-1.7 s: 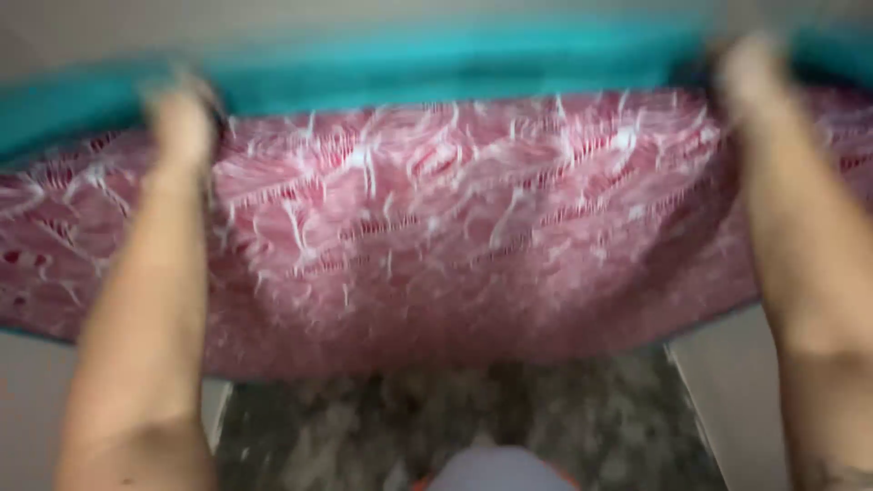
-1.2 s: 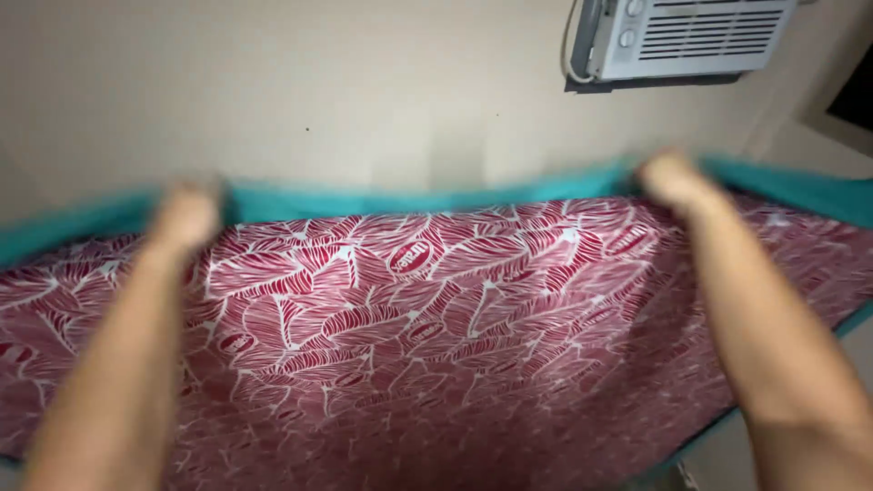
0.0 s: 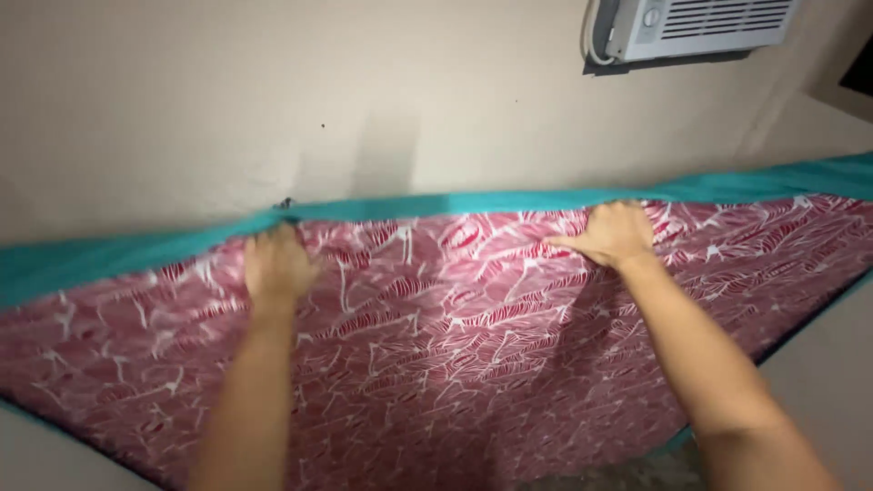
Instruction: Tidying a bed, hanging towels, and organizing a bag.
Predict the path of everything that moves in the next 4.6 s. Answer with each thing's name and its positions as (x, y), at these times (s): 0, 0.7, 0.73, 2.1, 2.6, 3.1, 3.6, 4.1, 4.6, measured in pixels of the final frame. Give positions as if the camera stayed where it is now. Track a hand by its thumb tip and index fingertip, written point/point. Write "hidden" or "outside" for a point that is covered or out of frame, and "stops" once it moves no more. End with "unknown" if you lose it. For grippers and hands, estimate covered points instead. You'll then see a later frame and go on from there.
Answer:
red leaf-patterned mattress with teal sheet: (436, 341) (439, 328) (439, 331) (446, 315) (436, 332) (414, 325) (462, 288) (464, 239) (439, 280)
left hand: (330, 256)/(287, 245) (308, 274)/(257, 262) (303, 270)/(253, 259) (317, 259)/(268, 190) (317, 259)/(272, 232) (295, 269)/(248, 240) (297, 179)/(219, 114) (297, 157)/(235, 108) (389, 381)/(387, 366)
right hand: (547, 244)/(609, 246) (566, 231)/(614, 212) (569, 228)/(612, 204) (578, 244)/(604, 166) (591, 255)/(623, 215) (599, 239)/(606, 207) (645, 194)/(719, 105) (670, 143)/(760, 87) (469, 370)/(461, 345)

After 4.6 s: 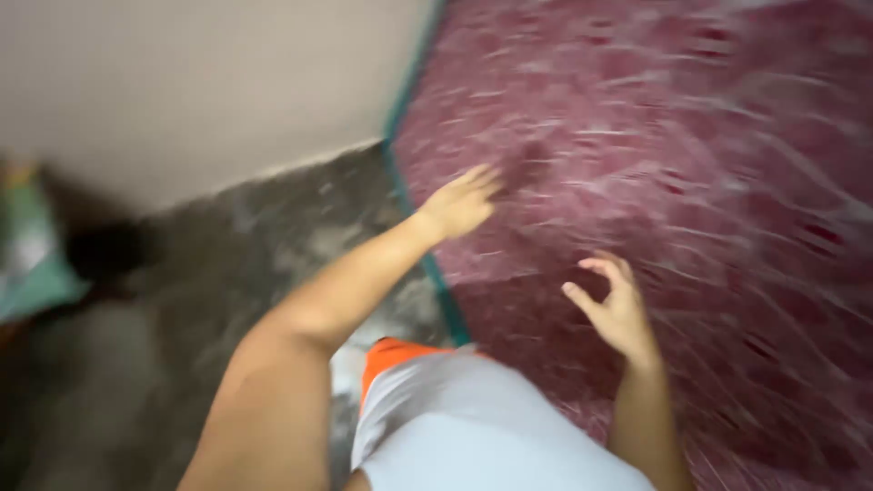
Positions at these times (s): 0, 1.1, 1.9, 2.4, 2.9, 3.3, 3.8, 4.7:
left hand: (477, 217)/(486, 207) (172, 235)/(175, 212) outside outside outside outside outside outside
right hand: (568, 288)/(584, 265) outside outside outside outside outside outside outside

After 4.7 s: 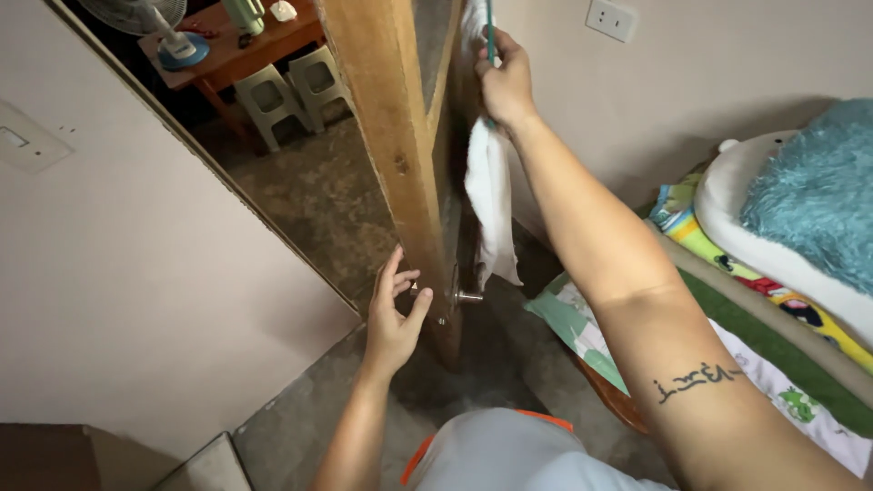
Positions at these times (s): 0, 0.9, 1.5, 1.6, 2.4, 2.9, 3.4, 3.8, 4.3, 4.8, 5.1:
green plastic hanger: (490, 34) (621, 226) (695, 344) (694, 362) (469, 397) (314, 439) (226, 459) outside outside outside (196, 486)
white towel: (488, 177) (570, 300) (636, 372) (638, 381) (447, 399) (382, 397) (348, 406) (324, 431) (299, 433) (285, 413) (275, 408)
left hand: (427, 291)/(400, 247) (550, 299)/(537, 276) (575, 334)/(545, 319) (583, 366)/(556, 346) outside outside outside outside outside outside outside
right hand: (481, 62)/(483, 29) (666, 315)/(646, 273) (850, 390)/(792, 362) (835, 380)/(781, 365) (458, 460)/(448, 446) (328, 485)/(327, 474) (360, 405)/(353, 403) (310, 420)/(316, 403) (274, 476)/(279, 485) (279, 489)/(273, 489) (283, 477)/(268, 484)

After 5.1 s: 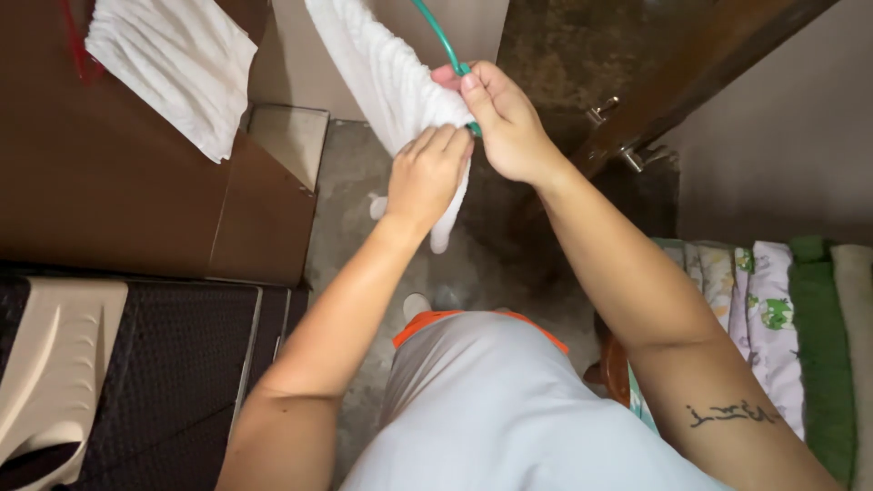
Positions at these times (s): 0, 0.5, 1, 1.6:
green plastic hanger: (423, 11) outside outside outside
white towel: (402, 102) (390, 111) (395, 105) (407, 137)
left hand: (461, 142)/(455, 141) (471, 128)/(484, 114) (473, 122)/(476, 93) (472, 111)/(459, 100)
right hand: (467, 78)/(443, 81) (489, 85)/(459, 88) (513, 86)/(482, 85) (513, 119)/(569, 98)

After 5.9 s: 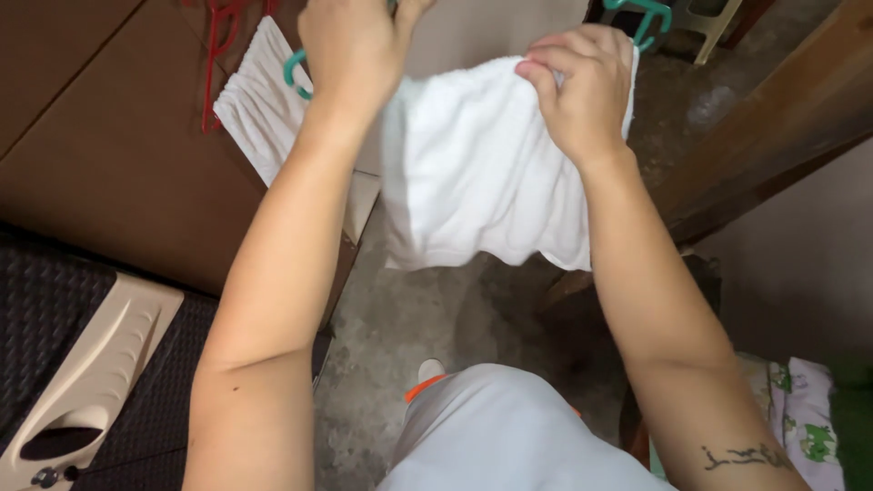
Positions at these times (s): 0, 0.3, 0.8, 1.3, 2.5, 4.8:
green plastic hanger: hidden (425, 11) (510, 68) (496, 72) (543, 120) hidden
white towel: (498, 164) (518, 168) (486, 197) (494, 208) (528, 220) (618, 169)
right hand: (509, 66)/(515, 64) (490, 92)/(498, 87) (522, 135)/(528, 123) (496, 168)/(521, 117) (541, 187)/(607, 119) unknown

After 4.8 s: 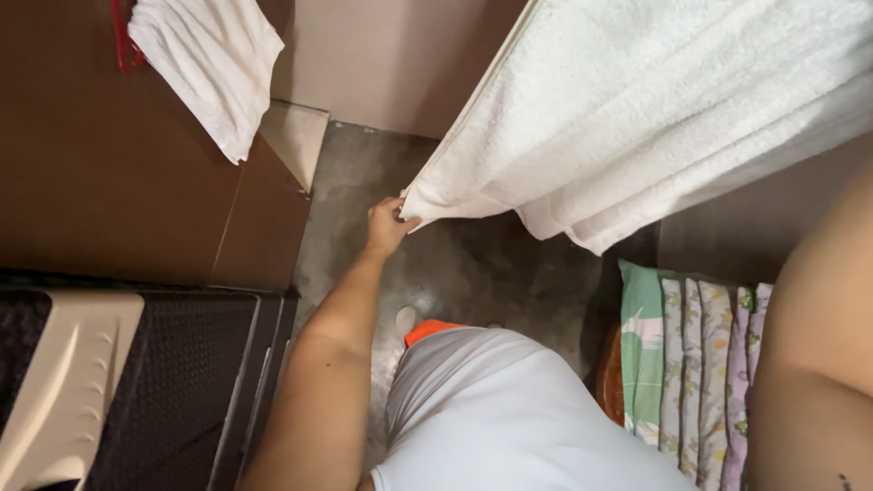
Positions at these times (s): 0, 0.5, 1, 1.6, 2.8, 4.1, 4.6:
white towel: (641, 116) (627, 119) (620, 115) (552, 142) (566, 23) outside outside
left hand: (417, 217)/(410, 202) (405, 201)/(401, 196) (405, 189)/(395, 169) (544, 78)/(535, 60) outside outside outside

